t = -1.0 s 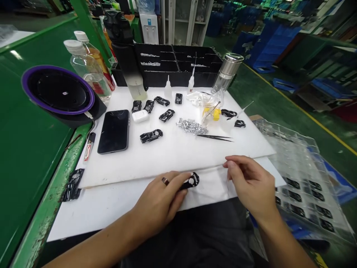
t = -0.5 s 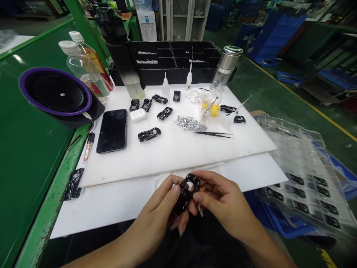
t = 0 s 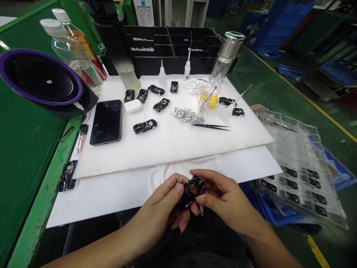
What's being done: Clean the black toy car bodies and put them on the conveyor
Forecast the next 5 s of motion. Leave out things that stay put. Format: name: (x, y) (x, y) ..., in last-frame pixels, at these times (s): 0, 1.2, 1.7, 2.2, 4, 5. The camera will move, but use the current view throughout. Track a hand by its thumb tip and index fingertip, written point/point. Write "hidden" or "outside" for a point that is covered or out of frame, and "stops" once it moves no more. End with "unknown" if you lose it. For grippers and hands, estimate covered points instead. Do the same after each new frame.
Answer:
black toy car body: hidden outside outside (26, 159) (210, 165) (192, 178)
left hand: (185, 182)/(193, 192) outside outside (32, 154)/(31, 126) (117, 209)/(125, 195) (191, 192)/(188, 185)

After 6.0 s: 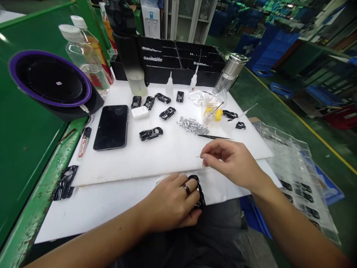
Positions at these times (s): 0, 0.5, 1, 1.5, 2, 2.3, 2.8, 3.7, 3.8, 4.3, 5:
black toy car body: (196, 192) (197, 181) stops
tiny silver part: (200, 156) (216, 174) (212, 175) (210, 179) (211, 174) (210, 176) (208, 181) (201, 177) (201, 177) (201, 180) hidden
left hand: (199, 208)/(195, 198) (196, 197)/(195, 194) (193, 193)/(198, 186) (192, 196)/(200, 184) (193, 196)/(199, 184) (193, 196)/(199, 184) (194, 195)/(200, 183) (194, 195)/(199, 183) (194, 195)/(200, 182) (195, 195)/(201, 179) (195, 195)/(199, 184)
right hand: (202, 156)/(202, 155) (217, 171)/(218, 169) (217, 177)/(214, 179) (215, 179)/(212, 182) (214, 177)/(203, 167) (216, 177)/(212, 176) (211, 180)/(210, 179) (204, 179)/(201, 181) (205, 179)/(203, 182) (204, 183)/(201, 183) (204, 184)/(201, 187)

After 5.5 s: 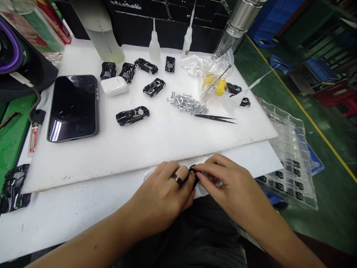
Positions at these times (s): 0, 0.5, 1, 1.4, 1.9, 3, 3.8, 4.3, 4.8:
black tweezers: (215, 118) (215, 118) (215, 118) (215, 118) (215, 118) (215, 118) (215, 118) (214, 117) (244, 142)
left hand: (193, 188)/(196, 176) (194, 187)/(195, 177) (195, 188)/(197, 176) (194, 187)/(196, 175) (192, 187)/(197, 174) (189, 186)/(201, 171) stops
right hand: (200, 173)/(194, 174) (202, 179)/(194, 178) (201, 173)/(199, 175) (201, 171)/(198, 173) (202, 175)/(194, 167) (202, 178)/(195, 165) (203, 181)/(197, 167) (227, 123)/(220, 114) (224, 146)/(226, 143)

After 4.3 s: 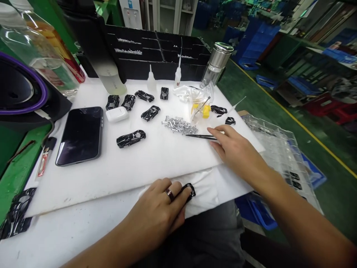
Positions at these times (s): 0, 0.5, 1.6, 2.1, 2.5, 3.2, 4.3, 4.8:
black tweezers: (203, 136) (227, 159) (229, 176) (224, 178) (226, 184) (229, 180) (229, 188) (246, 171)
right hand: (214, 142)/(207, 134) (210, 164)/(211, 161) (201, 180)/(200, 178) (197, 180)/(198, 185) (196, 185)/(196, 185) (203, 183)/(202, 184) (200, 191)/(200, 194) (225, 168)/(223, 173)

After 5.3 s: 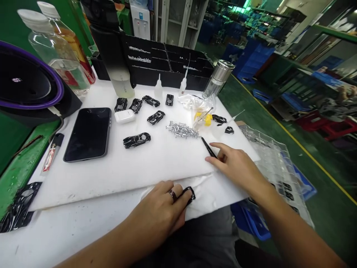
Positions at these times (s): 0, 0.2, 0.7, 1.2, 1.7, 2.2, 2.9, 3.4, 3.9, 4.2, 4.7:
white glue bottle with long nozzle: (221, 130) (221, 130) (253, 164) (237, 186) (235, 185) (235, 185) (239, 188) (237, 188) (251, 189) (243, 154) (220, 132)
left hand: (185, 207)/(194, 193) (185, 207)/(193, 193) (185, 209)/(194, 193) (183, 212)/(193, 191) (178, 212)/(191, 192) (177, 213)/(191, 192) (176, 212)/(190, 193) (177, 212)/(190, 192) (181, 213)/(192, 191) (185, 208)/(194, 193) (184, 207)/(194, 195)
right hand: (209, 157)/(211, 148) (215, 137)/(227, 130) (243, 158)/(236, 148) (241, 175)/(221, 187) (237, 173)/(220, 187) (237, 173)/(221, 188) (239, 175)/(224, 189) (237, 176)/(223, 189) (258, 183)/(232, 186) (234, 153)/(240, 143) (224, 132)/(236, 126)

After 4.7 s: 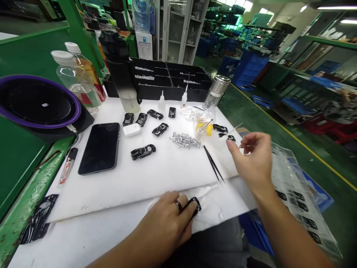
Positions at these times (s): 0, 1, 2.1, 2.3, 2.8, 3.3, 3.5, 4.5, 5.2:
black toy car body: (192, 206) (192, 206) (193, 205) (194, 206) (193, 205) (193, 206) (193, 206) (190, 194) (193, 212)
thin metal applicator rod: (205, 127) (229, 158) (217, 190) (216, 190) (219, 187) (221, 121) (215, 118) (207, 130) (207, 130)
left hand: (189, 218)/(199, 205) (192, 219)/(199, 203) (189, 221)/(198, 201) (189, 220)/(198, 201) (189, 219)/(199, 201) (188, 217)/(199, 204) (189, 217)/(199, 205) (182, 200)/(196, 187) (188, 200)/(200, 208)
right hand: (224, 142)/(236, 135) (245, 152)/(244, 156) (223, 184)/(223, 185) (220, 185)/(221, 186) (229, 185)/(229, 186) (231, 113)/(231, 115) (221, 109)/(220, 111) (219, 190)/(216, 179) (200, 208)/(193, 188)

